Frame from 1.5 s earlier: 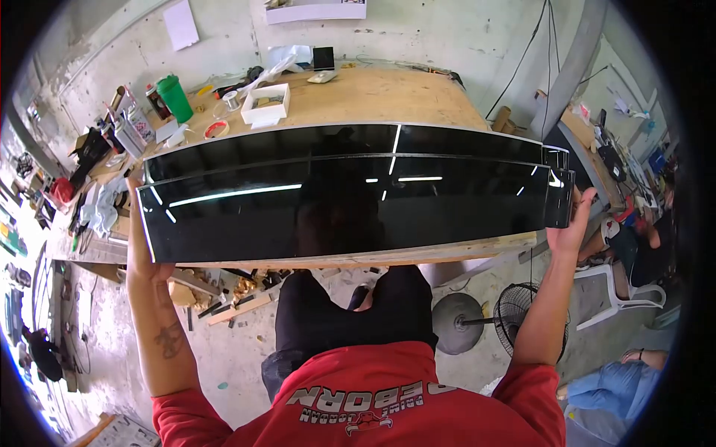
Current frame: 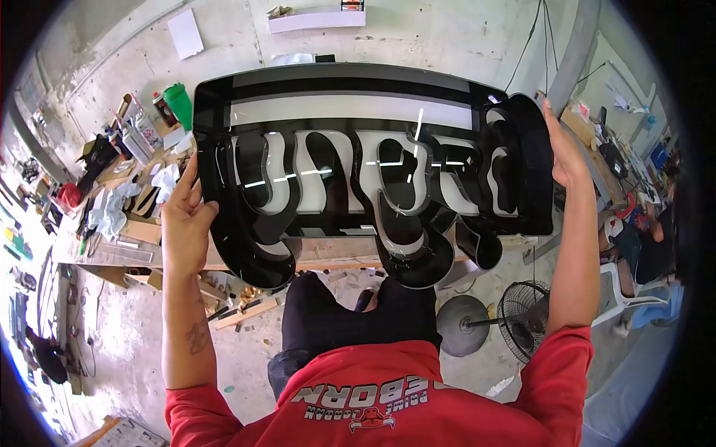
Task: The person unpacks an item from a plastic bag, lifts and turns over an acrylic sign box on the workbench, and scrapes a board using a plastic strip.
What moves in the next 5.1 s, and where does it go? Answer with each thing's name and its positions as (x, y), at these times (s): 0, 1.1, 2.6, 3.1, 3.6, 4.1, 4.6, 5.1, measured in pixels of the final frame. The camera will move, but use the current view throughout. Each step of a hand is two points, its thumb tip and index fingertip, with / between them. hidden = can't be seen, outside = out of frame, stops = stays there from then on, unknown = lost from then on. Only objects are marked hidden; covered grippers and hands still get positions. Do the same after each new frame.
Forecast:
black acrylic letter sign box: (369, 170) (378, 165) (383, 180) (352, 182) (348, 183) (364, 163) (393, 127) (396, 168)
left hand: (211, 211)/(199, 160) (207, 209)/(182, 163) (216, 224)/(199, 174) (226, 228)/(208, 173) (228, 230)/(207, 175) (215, 214)/(203, 171) (155, 179)/(199, 150) (156, 195)/(177, 155)
right hand: (545, 98)/(541, 110) (565, 103)/(541, 108) (541, 105)/(524, 118) (544, 108)/(526, 120) (547, 108)/(540, 108) (559, 98)/(544, 106) (585, 91)/(560, 96) (604, 145)/(575, 124)

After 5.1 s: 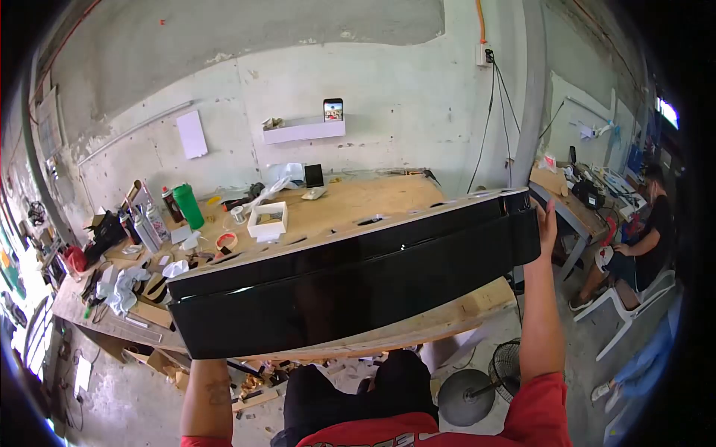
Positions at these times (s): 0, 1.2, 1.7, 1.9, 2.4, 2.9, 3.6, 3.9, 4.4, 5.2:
black acrylic letter sign box: (358, 274) (376, 266) (357, 261) (351, 260) (354, 253) stops
left hand: (185, 287)/(200, 259) (283, 248)/(285, 237) (272, 247)/(274, 237) (261, 245)/(266, 235) (268, 233)/(272, 224) (232, 233)/(233, 225) (286, 383)/(286, 372) (299, 373)/(300, 362) (311, 379)/(312, 368) (163, 407)/(115, 400)
right hand: (550, 198)/(521, 192) (487, 226)/(475, 228) (468, 226)/(458, 227) (458, 226)/(449, 227) (458, 223)/(450, 225) (442, 261)/(441, 255) (350, 314)/(344, 312) (372, 309)/(371, 305) (390, 307)/(391, 302) (415, 333)/(412, 315)

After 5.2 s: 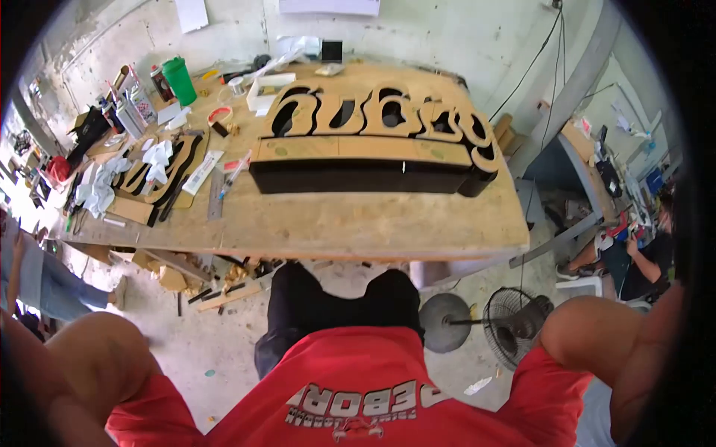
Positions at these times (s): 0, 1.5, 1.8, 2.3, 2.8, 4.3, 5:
right hand: (557, 315)/(583, 295) (391, 307)/(397, 287) (384, 291)/(393, 273) (385, 291)/(394, 274) (387, 290)/(395, 270) (264, 293)/(267, 290) (236, 261)/(239, 257)

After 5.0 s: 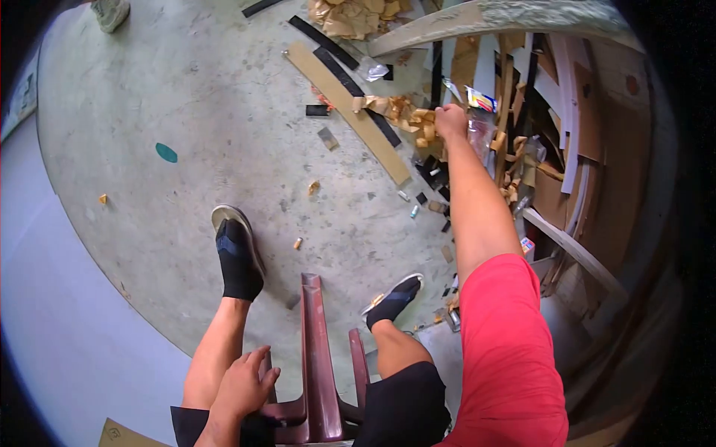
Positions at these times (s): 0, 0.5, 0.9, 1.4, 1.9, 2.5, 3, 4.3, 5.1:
black plastic strip: (436, 80) (449, 120) (468, 319) hidden hidden hidden hidden hidden hidden
left hand: (276, 371)/(265, 349) (297, 373)/(286, 350) (350, 373)/(347, 348) unknown
right hand: (436, 107)/(441, 110) (440, 144)/(443, 145) (454, 330)/(443, 330) unknown

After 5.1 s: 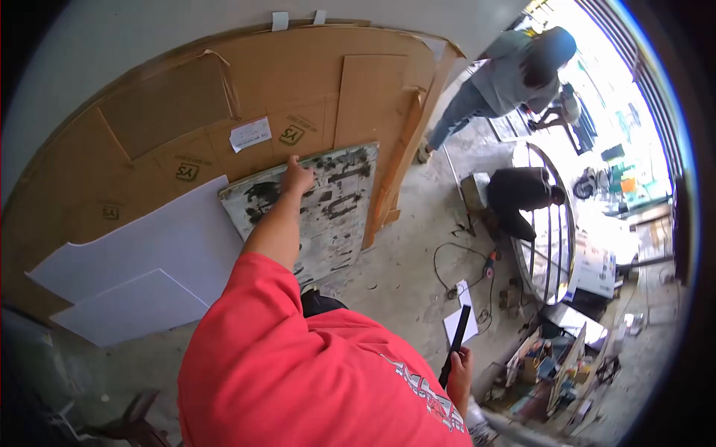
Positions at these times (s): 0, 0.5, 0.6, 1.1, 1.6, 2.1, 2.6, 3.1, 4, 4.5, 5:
black plastic strip: (455, 344) (480, 198) (471, 173) (404, 131) (355, 244) (356, 279) (344, 275) (359, 273) (325, 276) (318, 251) (322, 250)
paint-stained board with reddish sanding face: (313, 212) (309, 209) (305, 209) (298, 228) (322, 303) (352, 325) (352, 337) (356, 344) (355, 344) (349, 337) (349, 335)
left hand: (311, 170)/(297, 160) (308, 182)/(293, 162) (307, 183)/(294, 164) (324, 200)/(302, 198) (354, 307)/(346, 330) (373, 321)/(362, 339) (367, 313)/(360, 334) (367, 313)/(363, 337) (364, 310)/(363, 337) (362, 306)/(359, 332) (359, 300)/(356, 325)
right hand: (453, 353)/(455, 347) (486, 207)/(482, 197) (479, 182)/(474, 172) (399, 135)/(395, 135) (341, 251)/(336, 251) (336, 283)/(325, 281) (321, 279)/(311, 277) (339, 277)/(327, 277) (304, 280)/(296, 278) (296, 253)/(297, 262) (311, 254)/(313, 258)

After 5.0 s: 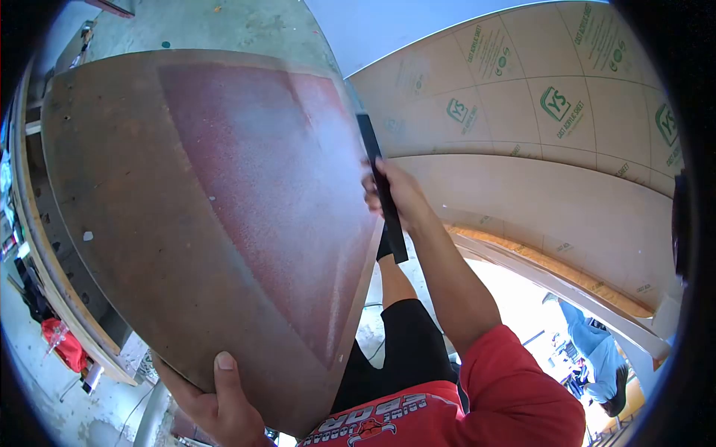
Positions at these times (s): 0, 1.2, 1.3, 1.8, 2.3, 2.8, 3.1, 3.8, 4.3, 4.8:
black plastic strip: (383, 188) (343, 244) (344, 235) (341, 246) (335, 177) (329, 157) (377, 147) (346, 178) (333, 181) (329, 188)
paint-stained board with reddish sanding face: (218, 223) (212, 229) (212, 227) (216, 233) (218, 245) (214, 245) (223, 240) (211, 244) (205, 247) (205, 249)
left hand: (221, 357)/(161, 328) (243, 364)/(174, 331) (246, 364)/(173, 331) (242, 366)/(170, 334) (243, 368)/(175, 340) (233, 367)/(174, 338) (231, 365)/(174, 335) (238, 366)/(176, 337) (235, 367)/(177, 337) (231, 365)/(175, 335)
right hand: (376, 164)/(366, 165) (348, 252)/(351, 222) (350, 241)/(353, 213) (346, 256)/(348, 227) (337, 180)/(338, 161) (331, 157)/(334, 143) (380, 145)/(364, 142) (354, 191)/(353, 188) (341, 217)/(348, 202) (339, 239)/(344, 216)

